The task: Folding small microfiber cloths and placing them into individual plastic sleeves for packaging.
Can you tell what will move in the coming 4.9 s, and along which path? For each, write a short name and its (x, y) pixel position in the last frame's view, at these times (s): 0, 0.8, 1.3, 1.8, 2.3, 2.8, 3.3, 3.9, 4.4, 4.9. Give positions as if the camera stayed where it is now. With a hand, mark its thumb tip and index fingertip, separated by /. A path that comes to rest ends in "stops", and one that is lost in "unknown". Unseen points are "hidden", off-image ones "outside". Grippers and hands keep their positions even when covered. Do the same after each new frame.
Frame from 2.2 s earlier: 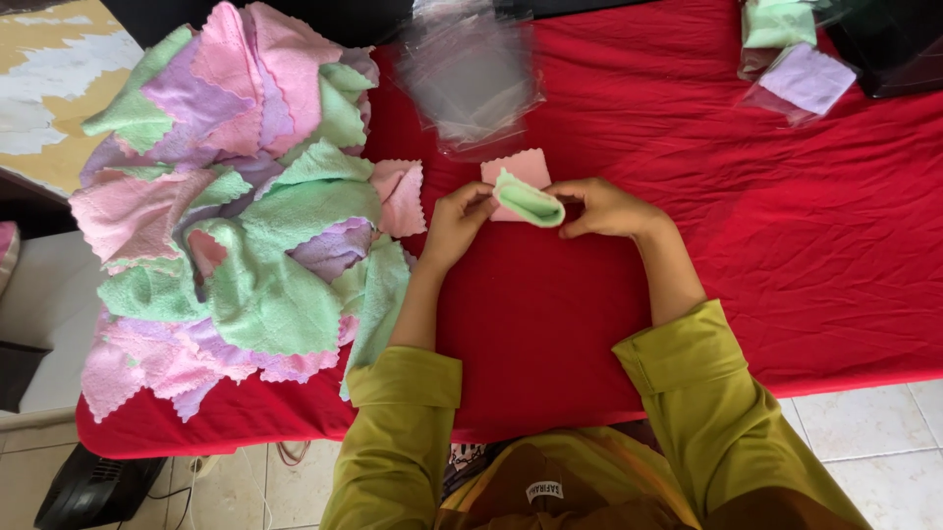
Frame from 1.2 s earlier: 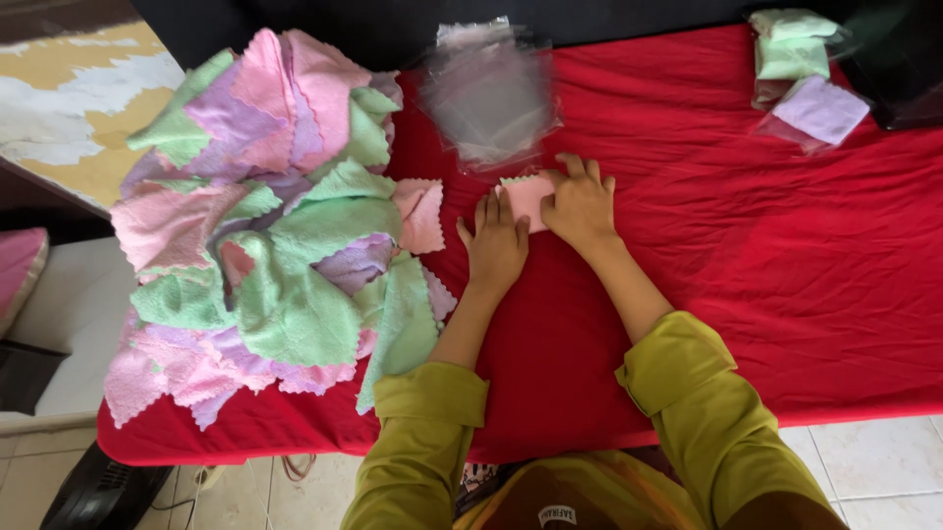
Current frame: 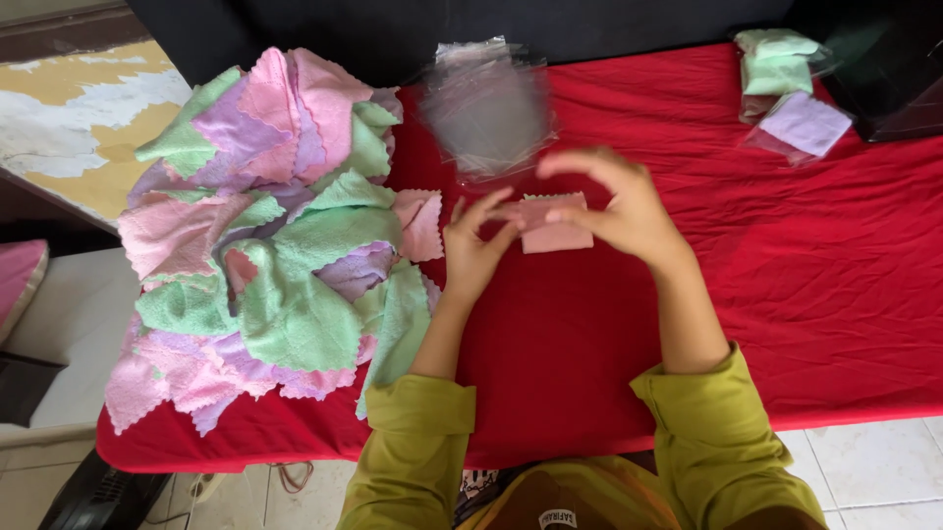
folded pink and green cloth bundle: (556, 224) (556, 224) (556, 222) (579, 190) (535, 222) (534, 227) (547, 217) (534, 236) (539, 224) (549, 217)
clear plastic sleeve: (530, 203) (520, 179) (422, 198) (445, 178) (448, 177) (470, 172) (471, 184) (452, 168) (460, 168) (471, 176)
left hand: (524, 224)/(508, 186) (515, 212)/(490, 179) (454, 189)/(445, 184) (454, 193)/(447, 187) (460, 198)/(467, 192) (495, 204)/(490, 181) (479, 203)/(494, 191) (467, 199)/(491, 176) (473, 198)/(497, 185) (500, 207)/(503, 182)
right hand: (548, 218)/(550, 170) (550, 188)/(550, 183) (561, 210)/(608, 212) (571, 183)/(577, 169) (519, 201)/(537, 186) (511, 220)/(542, 177) (527, 210)/(566, 163) (512, 235)/(542, 152) (516, 214)/(564, 151) (532, 202)/(578, 148)

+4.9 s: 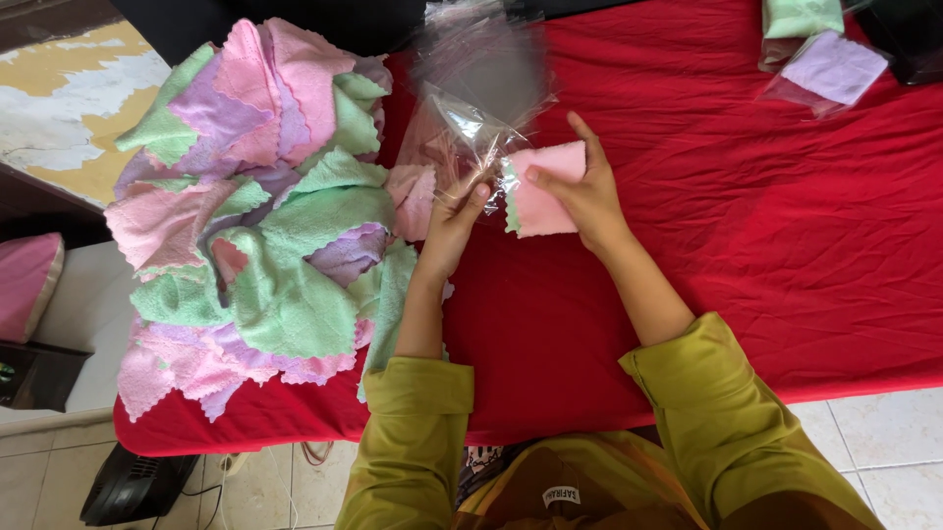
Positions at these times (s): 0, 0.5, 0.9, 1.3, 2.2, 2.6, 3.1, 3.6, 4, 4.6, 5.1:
folded pink and green cloth bundle: (544, 190) (558, 176) (526, 186) (540, 175) (521, 188) (502, 190) (489, 189) (487, 176) (479, 174) stops
clear plastic sleeve: (458, 150) (476, 163) (450, 153) (464, 155) (446, 150) (434, 145) (434, 145) (442, 145) (453, 153) (456, 160) (464, 154)
left hand: (490, 182)/(493, 155) (515, 189)/(504, 147) (477, 177)/(488, 154) (501, 183)/(501, 152) (486, 192)/(477, 151) (476, 181)/(453, 142) (475, 181)/(474, 163) (490, 184)/(482, 160) (476, 183)/(472, 163) (491, 184)/(482, 167) (463, 176)/(479, 166)
right hand: (526, 174)/(573, 112) (546, 159)/(606, 108) (501, 210)/(537, 143) (519, 180)/(562, 145) (527, 168)/(517, 181) (517, 174)/(496, 181) (533, 166)/(489, 172) (507, 192)/(500, 175) (512, 189)/(494, 175) (509, 194)/(490, 178) (502, 200)/(503, 160)

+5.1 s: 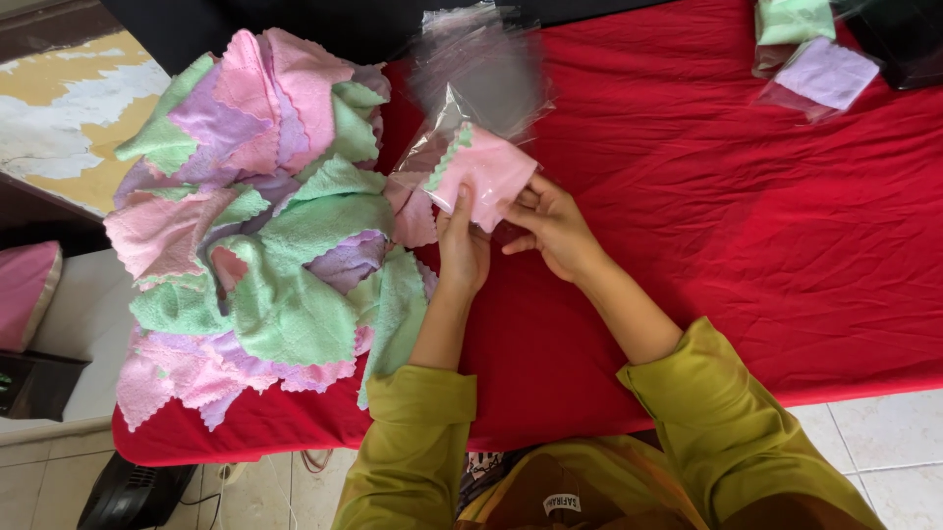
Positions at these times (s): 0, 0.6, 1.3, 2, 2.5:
folded pink and green cloth bundle: (480, 177) (500, 153) (541, 137) (491, 169) (491, 165)
clear plastic sleeve: (464, 162) (486, 138) (539, 119) (501, 173) (511, 164)
left hand: (463, 184)/(478, 173) (479, 191)/(463, 164) (510, 198)/(507, 197) (502, 200)/(510, 191) (491, 191)/(486, 171)
right hand: (502, 207)/(503, 168) (507, 196)/(517, 168) (535, 185)/(542, 179) (514, 197)/(516, 194) (509, 188)/(513, 179)

